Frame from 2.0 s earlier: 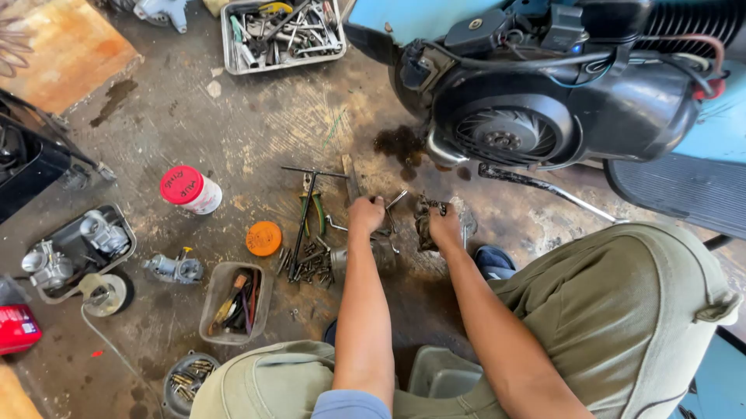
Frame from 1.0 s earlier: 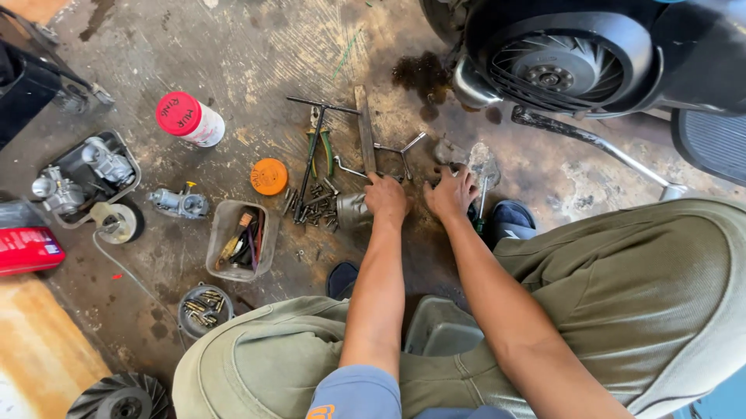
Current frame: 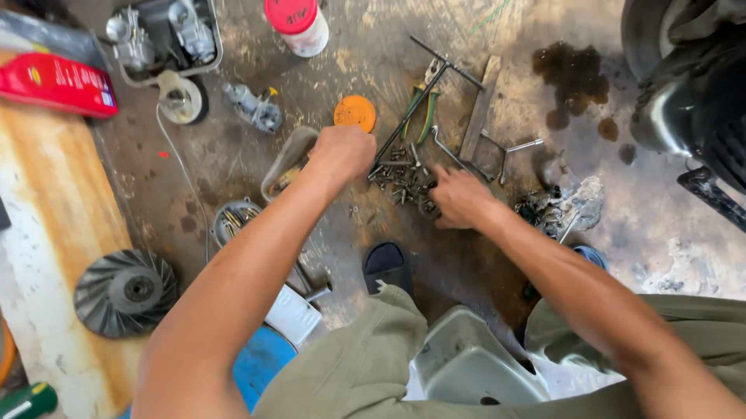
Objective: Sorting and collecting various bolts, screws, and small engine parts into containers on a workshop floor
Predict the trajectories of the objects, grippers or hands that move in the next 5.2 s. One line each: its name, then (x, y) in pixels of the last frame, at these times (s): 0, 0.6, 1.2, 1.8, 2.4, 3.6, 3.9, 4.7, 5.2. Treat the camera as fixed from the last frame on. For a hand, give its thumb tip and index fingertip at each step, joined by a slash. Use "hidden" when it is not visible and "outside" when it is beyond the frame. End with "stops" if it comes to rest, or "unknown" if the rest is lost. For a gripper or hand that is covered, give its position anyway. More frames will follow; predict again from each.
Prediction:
clear plastic jar of bolts: (495, 202) (424, 156) (419, 172) (427, 171) (424, 187) (415, 185) (431, 205) (411, 204) (423, 217)
black T-handle socket wrench: (410, 113) (410, 113) (410, 122) (420, 92) (425, 65) stops
left hand: (355, 151)/(350, 166) (363, 188)/(363, 190) (386, 186)/(385, 190) (384, 134)/(384, 137) (386, 153)/(390, 150) (383, 208)/(378, 204) (387, 201)/(382, 196) (393, 172)/(390, 167) (437, 147)/(425, 132)
right hand: (440, 227)/(440, 200) (457, 215)/(473, 201) (456, 227)/(473, 198) (455, 225)/(471, 198) (445, 239)/(455, 209) (426, 220)/(439, 191) (440, 238)/(449, 211) (403, 214)/(421, 193) (456, 180)/(458, 184)

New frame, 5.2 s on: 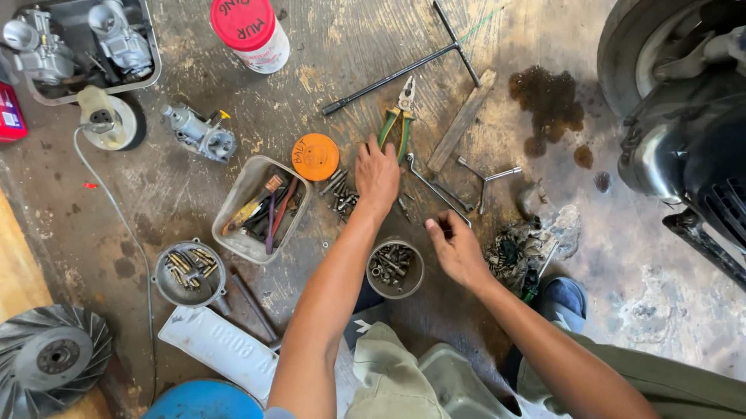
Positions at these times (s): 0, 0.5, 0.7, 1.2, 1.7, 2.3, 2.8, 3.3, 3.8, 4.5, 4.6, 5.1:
green and yellow pliers: (400, 119) (402, 142) (425, 169) (420, 178) (381, 193) (385, 199) (428, 179) (459, 173) (460, 176) (447, 178) stops
left hand: (400, 170)/(387, 154) (410, 183)/(402, 184) (419, 217)/(414, 209) (405, 215)/(400, 206) (405, 205)/(399, 211) (408, 212)/(403, 222) (377, 196)/(390, 193) (328, 186)/(348, 179) (308, 184)/(328, 176) (324, 193)/(330, 184) (322, 194)/(329, 185) (325, 199)/(330, 191)
right hand: (431, 224)/(431, 226) (435, 183)/(433, 185) (425, 177)/(418, 181) (419, 198)/(418, 197) (405, 234)/(390, 211) (404, 241)/(402, 201) (426, 210)/(428, 189) (452, 200)/(457, 183) (451, 204)/(461, 184) (443, 210)/(451, 190) stops

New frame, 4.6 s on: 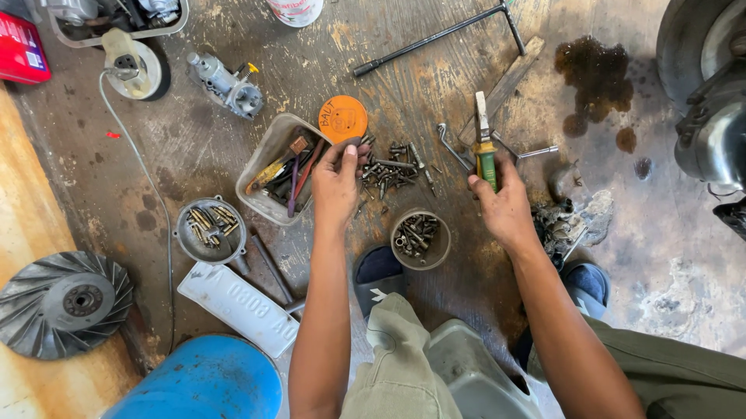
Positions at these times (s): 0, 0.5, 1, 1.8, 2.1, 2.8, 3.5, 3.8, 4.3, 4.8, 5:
clear plastic jar of bolts: (421, 239) (421, 239) (421, 239) (421, 239) (421, 239) (423, 230) (423, 227) (418, 218) (426, 222) (426, 214) (422, 208)
green and yellow pliers: (484, 145) (481, 147) (460, 160) (451, 166) (455, 160) stops
left hand: (352, 150)/(358, 142) (354, 156)/(358, 149) (365, 182)/(367, 174) (365, 187)/(366, 179) (370, 188)/(373, 182) (396, 206)/(406, 198) (405, 208)/(410, 196) (391, 201)/(398, 196) (367, 197)/(358, 190) (365, 191)/(357, 178) (357, 183)/(350, 171)
right hand: (476, 177)/(483, 160) (475, 177)/(483, 161) (458, 192)/(476, 165) (458, 195)/(465, 164) (444, 224)/(444, 180) (424, 258)/(431, 193) (416, 262)/(428, 188) (420, 259)/(430, 190) (413, 236)/(433, 191) (411, 222)/(437, 183) (406, 219)/(432, 178)

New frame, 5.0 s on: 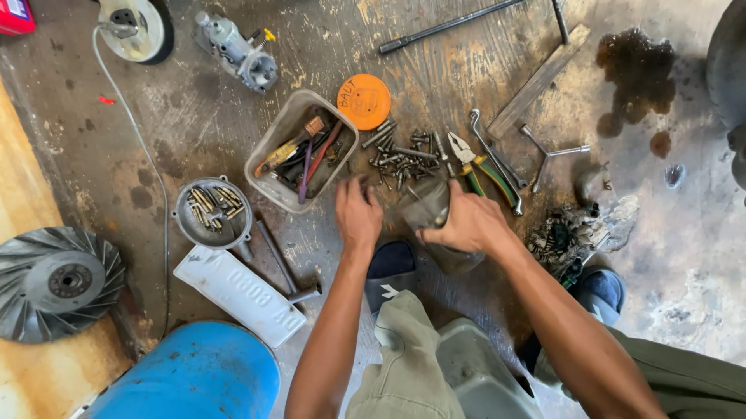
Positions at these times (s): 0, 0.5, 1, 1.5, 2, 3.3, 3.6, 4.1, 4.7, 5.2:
clear plastic jar of bolts: (441, 225) (441, 232) (442, 236) (444, 245) (444, 245) (439, 231) (441, 225) (443, 232) (450, 239) (447, 238)
green and yellow pliers: (476, 165) (476, 165) (476, 165) (466, 172) (498, 153) (530, 133) stops
Y-shaped socket wrench: (547, 154) (547, 154) (547, 154) (547, 154) (555, 148) (578, 125) stops
silver offset ring wrench: (495, 161) (495, 161) (495, 161) (495, 161) (502, 125) (550, 125) stops
flat wooden stick: (539, 81) (539, 81) (539, 81) (539, 81) (551, 79) (563, 69) stops
pile of loose bolts: (402, 157) (402, 157) (402, 157) (402, 157) (402, 157) (402, 157) (412, 165) stops
left hand: (372, 189)/(366, 176) (372, 188)/(370, 170) (392, 183)/(389, 175) (390, 182)/(388, 176) (410, 197)/(407, 196) (391, 197)/(385, 189) (404, 195)/(390, 178) (398, 179)/(391, 168) (399, 202)/(400, 183) (382, 185)/(387, 172)
right hand: (423, 235)/(451, 192) (426, 237)/(457, 195) (425, 244)/(463, 200) (452, 190)/(477, 173) (495, 175)/(517, 145) (434, 265)/(465, 206) (435, 261)/(467, 200) (441, 266)/(468, 207) (450, 265)/(471, 210) (449, 266)/(472, 209)

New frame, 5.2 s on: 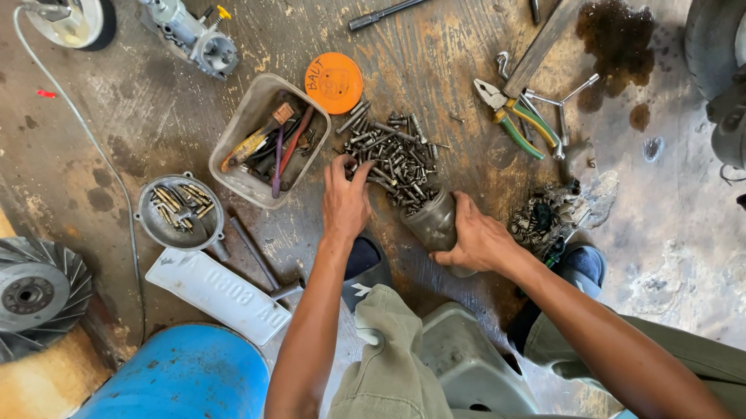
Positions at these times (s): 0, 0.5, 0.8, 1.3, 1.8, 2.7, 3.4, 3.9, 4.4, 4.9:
left hand: (365, 178)/(369, 165) (411, 169)/(380, 148) (389, 160)/(382, 151) (360, 177)/(360, 165) (361, 180)/(357, 168) (402, 175)/(399, 161) (402, 180)/(394, 162) (358, 171)/(365, 153) (379, 187)/(359, 158) (370, 175)/(358, 156)

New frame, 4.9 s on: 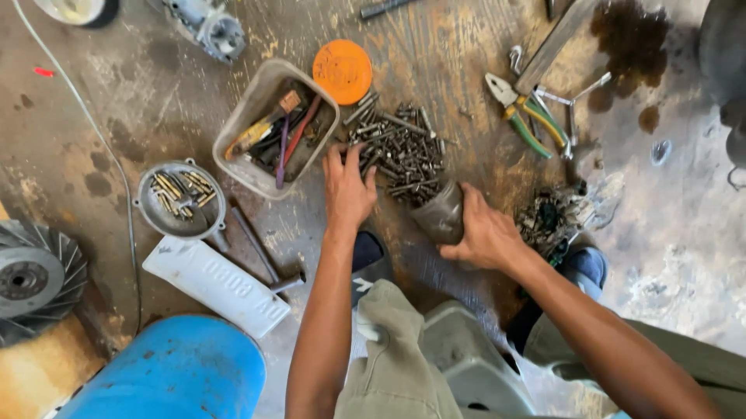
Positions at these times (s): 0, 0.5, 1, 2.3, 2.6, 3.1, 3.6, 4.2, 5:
left hand: (375, 167)/(364, 147) (414, 195)/(425, 178) (389, 163)/(396, 150) (360, 163)/(369, 148) (404, 197)/(408, 182) (371, 159)/(379, 155) (378, 164)/(382, 153) (382, 188)/(385, 175) (322, 223)/(315, 211)

